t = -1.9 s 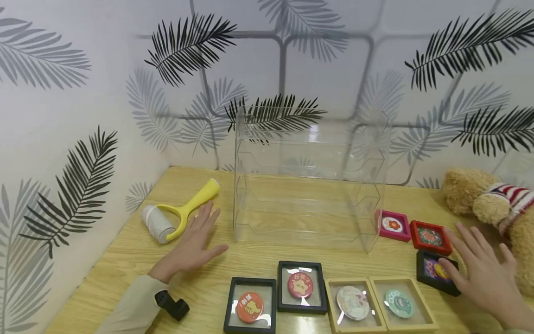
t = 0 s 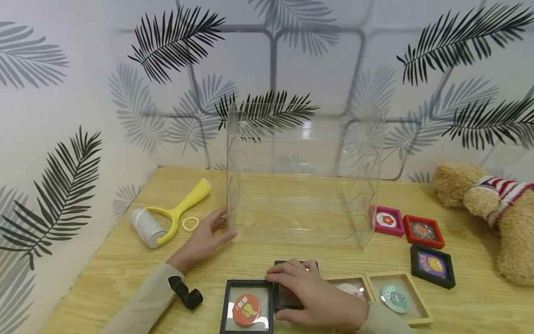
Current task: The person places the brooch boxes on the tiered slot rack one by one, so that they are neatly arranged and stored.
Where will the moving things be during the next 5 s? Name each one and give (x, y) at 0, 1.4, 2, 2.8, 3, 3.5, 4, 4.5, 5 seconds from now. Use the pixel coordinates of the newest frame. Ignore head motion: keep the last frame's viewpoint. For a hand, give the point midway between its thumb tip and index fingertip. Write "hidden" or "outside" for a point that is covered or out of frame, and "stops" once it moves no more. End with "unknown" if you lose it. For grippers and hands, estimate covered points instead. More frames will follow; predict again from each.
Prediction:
black box with orange brooch: (247, 308) (243, 297) (260, 230) (260, 92) (265, 92) (266, 113) stops
right hand: (270, 285) (252, 285) (262, 202) (276, 82) (280, 85) (286, 106) (309, 156) (313, 222) (308, 262)

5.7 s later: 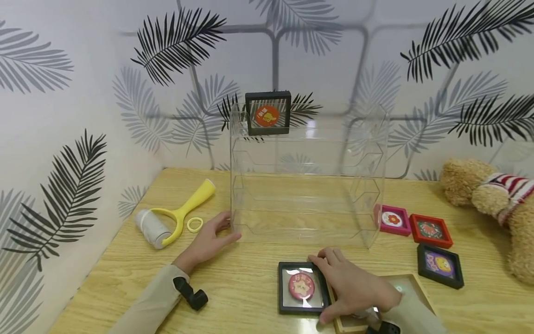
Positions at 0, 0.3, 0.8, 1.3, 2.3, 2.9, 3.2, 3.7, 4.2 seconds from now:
black box with red star brooch: (302, 288) (300, 283) (296, 264) (330, 190) (337, 104) (337, 113) stops
right hand: (309, 276) (305, 274) (302, 241) (342, 177) (348, 99) (354, 99) (359, 102) (362, 149) (350, 225)

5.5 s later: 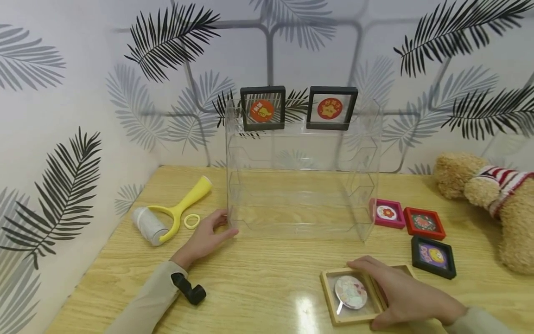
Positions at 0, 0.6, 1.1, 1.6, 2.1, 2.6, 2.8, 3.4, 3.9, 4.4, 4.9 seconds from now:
tan box with white brooch: (351, 294) (350, 275) (334, 258) (290, 188) (281, 133) (277, 147) stops
tan box with teal brooch: (401, 274) (401, 274) (401, 274) (401, 274) (401, 274) (401, 274) (401, 274) (401, 274) (401, 274) (401, 274) (395, 290)
right hand: (349, 283) (352, 268) (336, 230) (300, 175) (295, 127) (286, 138) (292, 140) (320, 210) (354, 239) (378, 265) (387, 282)

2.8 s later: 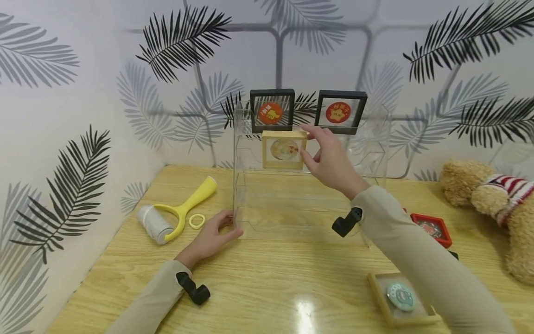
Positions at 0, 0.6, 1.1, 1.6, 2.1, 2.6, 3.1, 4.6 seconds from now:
tan box with teal brooch: (402, 297) (402, 297) (402, 297) (402, 297) (405, 296) (383, 287) (358, 270) (335, 152)
right hand: (300, 143) (326, 213) (359, 243) (383, 270) (392, 287) (374, 276) (352, 262) (341, 143)

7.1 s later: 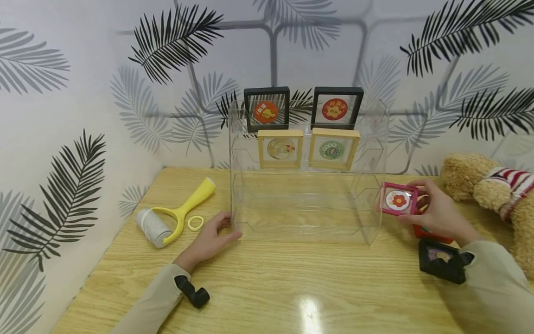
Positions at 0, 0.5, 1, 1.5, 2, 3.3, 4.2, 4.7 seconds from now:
pink box with flower brooch: (399, 200) (419, 193) (336, 199) (283, 172) (276, 189) stops
red box with dark patterned brooch: (429, 233) (429, 233) (429, 233) (429, 233) (429, 233) (429, 233) (431, 225) (434, 210)
right hand: (393, 200) (419, 179) (345, 186) (292, 171) (282, 182) (404, 194) (427, 221) (424, 211)

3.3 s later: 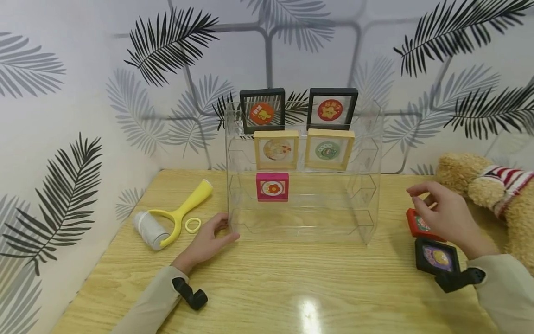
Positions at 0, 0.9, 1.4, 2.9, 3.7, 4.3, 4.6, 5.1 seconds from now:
red box with dark patterned brooch: (422, 224) (427, 224) (429, 209) (317, 190) stops
right hand: (400, 193) (423, 220) (420, 211) (322, 183) (374, 219) (428, 240) (433, 249) (420, 249)

